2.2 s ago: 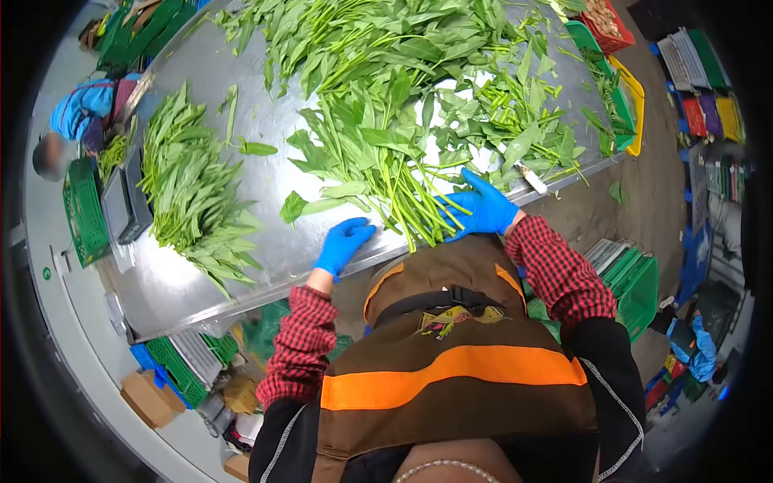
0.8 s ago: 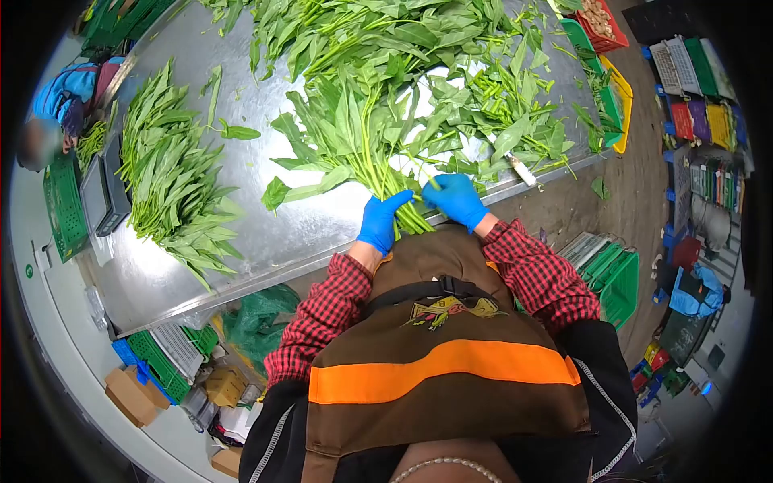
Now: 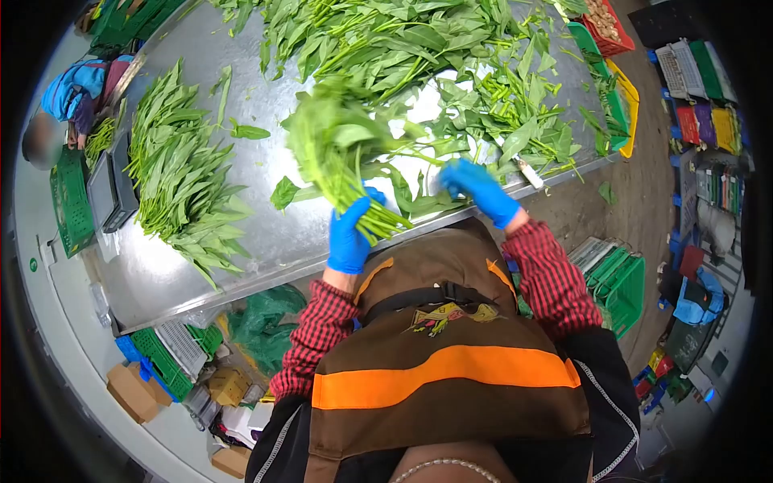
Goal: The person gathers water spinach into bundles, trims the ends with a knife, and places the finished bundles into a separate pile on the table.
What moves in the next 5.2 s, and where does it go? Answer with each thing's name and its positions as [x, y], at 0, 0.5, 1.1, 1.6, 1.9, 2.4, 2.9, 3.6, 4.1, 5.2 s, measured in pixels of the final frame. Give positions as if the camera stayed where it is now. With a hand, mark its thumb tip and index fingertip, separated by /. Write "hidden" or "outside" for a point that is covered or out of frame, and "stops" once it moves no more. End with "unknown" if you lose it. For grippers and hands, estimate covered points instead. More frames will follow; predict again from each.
water spinach bundle: [341, 155] [394, 132] [387, 139] [209, 162] [350, 122] [290, 159] [300, 162] [304, 152] [289, 135] [301, 168]
left hand: [363, 202]/[362, 185] [392, 198]/[402, 191] [398, 200]/[400, 193] [253, 167]/[267, 169] [368, 180]/[374, 175] [334, 197]/[334, 191] [357, 190]/[352, 188] [359, 199]/[353, 189] [316, 203]/[304, 189] [286, 228]/[283, 219]
right hand: [447, 173]/[441, 179] [435, 191]/[420, 192] [415, 205]/[406, 205] [548, 109]/[546, 122] [384, 217]/[393, 200] [430, 163]/[432, 163] [394, 188]/[384, 193] [363, 188]/[363, 190] [392, 153]/[385, 150] [386, 121]/[370, 131]

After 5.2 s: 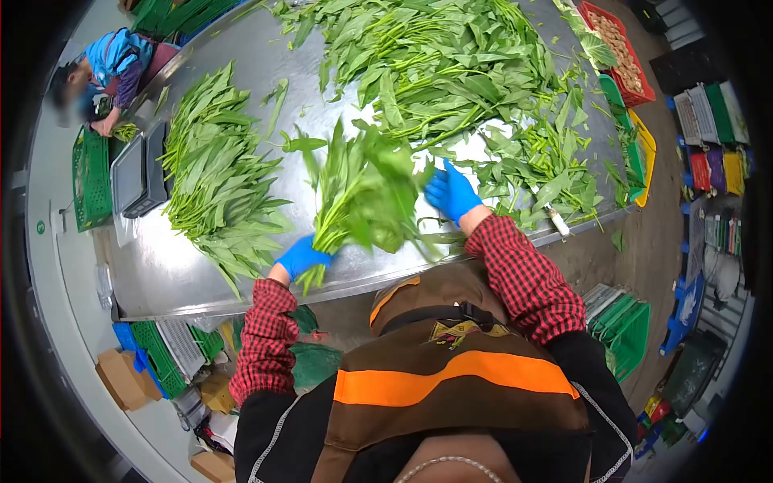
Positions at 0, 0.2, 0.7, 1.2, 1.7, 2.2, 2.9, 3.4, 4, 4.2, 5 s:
water spinach bundle: [356, 193] [343, 199] [340, 194] [308, 184] [193, 88] [210, 100] [212, 96] [212, 96] hidden hidden hidden
single water spinach stalk: hidden hidden hidden hidden hidden hidden [417, 115] [397, 117] [219, 134] hidden hidden
left hand: [332, 249]/[329, 239] [337, 259]/[341, 261] [336, 259]/[342, 258] [328, 244]/[332, 229] [169, 153]/[166, 143] [175, 137]/[166, 113] [408, 182]/[413, 179] [410, 175]/[412, 174] [187, 156]/[186, 146] [201, 123]/[196, 113] [458, 165]/[455, 136]
right hand: [441, 161]/[423, 167] [468, 173]/[448, 178] [457, 182]/[438, 187] [476, 159]/[477, 166] [472, 171]/[466, 178] [434, 117]/[435, 111] [440, 143]/[441, 139] [421, 163]/[420, 160] [418, 218]/[421, 208] [444, 183]/[442, 187] [472, 141]/[453, 138]

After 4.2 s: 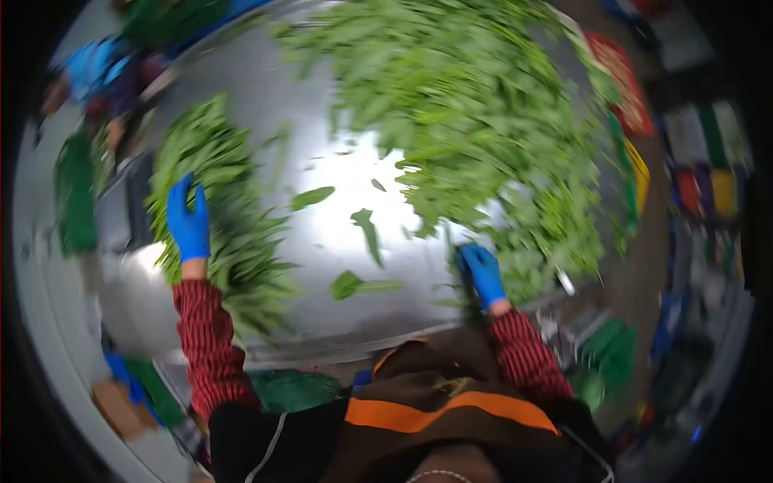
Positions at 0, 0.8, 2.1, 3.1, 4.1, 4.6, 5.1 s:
water spinach bundle: hidden [518, 178] [536, 209] [542, 225] [517, 233] [372, 276] [456, 274]
left hand: [199, 187]/[191, 175] [483, 243]/[483, 212] [557, 322]/[579, 282] [538, 200]/[533, 187] [532, 244]/[519, 210] [353, 281]/[347, 258] [456, 267]/[451, 229]
right hand: [465, 253]/[462, 257] [500, 219]/[479, 212] [529, 291]/[521, 275] [564, 78]/[556, 73] [535, 257]/[542, 221] [565, 268]/[564, 264] [554, 271]/[560, 264]

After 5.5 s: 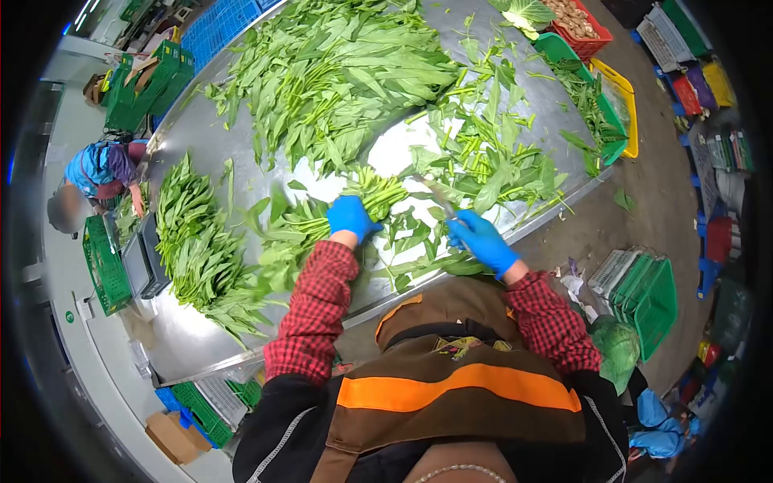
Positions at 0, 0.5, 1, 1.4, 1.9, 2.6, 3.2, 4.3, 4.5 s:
water spinach bundle: [316, 223] [317, 235] [312, 236] [302, 259] [323, 258] [402, 267] [389, 249] [419, 225] [413, 206]
white-handled knife: [444, 205] [400, 218] [440, 248] [374, 229] [507, 154] [412, 154] [526, 183] stops
heap of stem and leaf trimmings: [493, 157] [493, 157] [493, 157] [493, 157] [532, 135] [537, 143] stops
left hand: [380, 225]/[355, 205] [370, 221]/[364, 219] [370, 218]/[361, 213] [315, 238]/[310, 211] [306, 246]/[299, 218] [376, 254]/[391, 237] [384, 228]/[392, 194] [414, 255]/[420, 249] [415, 242]/[418, 232]
right hand: [452, 225]/[450, 223] [403, 229]/[410, 224] [451, 263]/[453, 256] [389, 247]/[382, 226] [504, 180]/[513, 155] [434, 186]/[409, 173] [422, 245]/[400, 217] [424, 248]/[422, 239] [428, 231]/[425, 222]

